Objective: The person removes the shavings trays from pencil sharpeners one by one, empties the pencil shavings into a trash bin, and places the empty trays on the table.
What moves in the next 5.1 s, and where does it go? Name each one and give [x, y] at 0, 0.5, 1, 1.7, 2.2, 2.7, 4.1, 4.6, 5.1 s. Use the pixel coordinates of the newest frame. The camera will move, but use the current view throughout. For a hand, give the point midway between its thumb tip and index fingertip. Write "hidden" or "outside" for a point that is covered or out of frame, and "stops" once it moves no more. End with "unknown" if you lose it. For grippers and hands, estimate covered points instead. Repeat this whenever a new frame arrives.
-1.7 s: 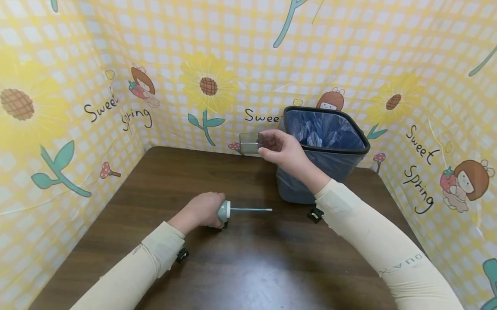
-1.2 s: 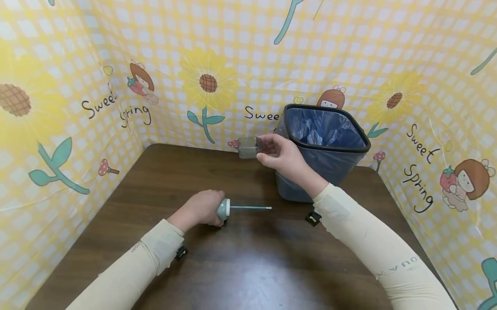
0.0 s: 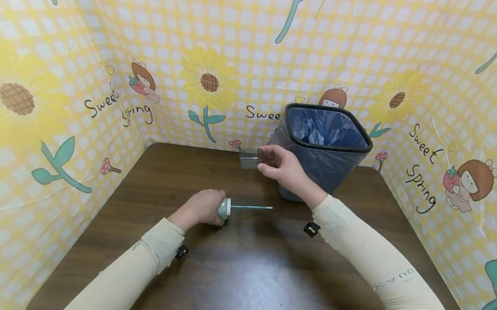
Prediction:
translucent gray shavings tray: [251, 158] [251, 166] [250, 171] [249, 182] [249, 187] [249, 190] [251, 197] [250, 200] [250, 204]
right hand: [251, 159] [250, 166] [248, 172] [248, 183] [248, 187] [248, 190] [249, 195] [249, 198] [249, 203]

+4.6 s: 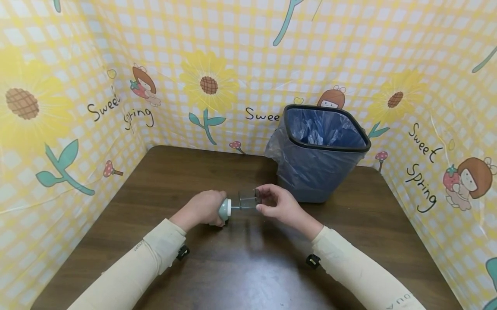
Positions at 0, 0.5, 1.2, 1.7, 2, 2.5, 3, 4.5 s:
translucent gray shavings tray: [250, 201] [250, 204] [249, 207] [248, 210] [248, 211] [248, 215] [247, 217] [245, 227]
right hand: [249, 199] [249, 203] [248, 207] [247, 209] [246, 210] [246, 214] [245, 216] [244, 223]

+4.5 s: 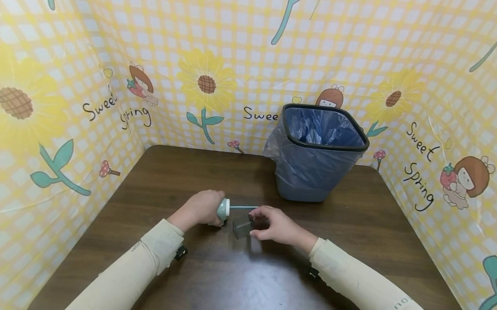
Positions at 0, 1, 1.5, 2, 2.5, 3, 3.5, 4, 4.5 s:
translucent gray shavings tray: [244, 226] [243, 231] [244, 231] [243, 234] [242, 237] stops
right hand: [242, 223] [241, 229] [242, 229] [241, 231] [240, 233] [241, 234] stops

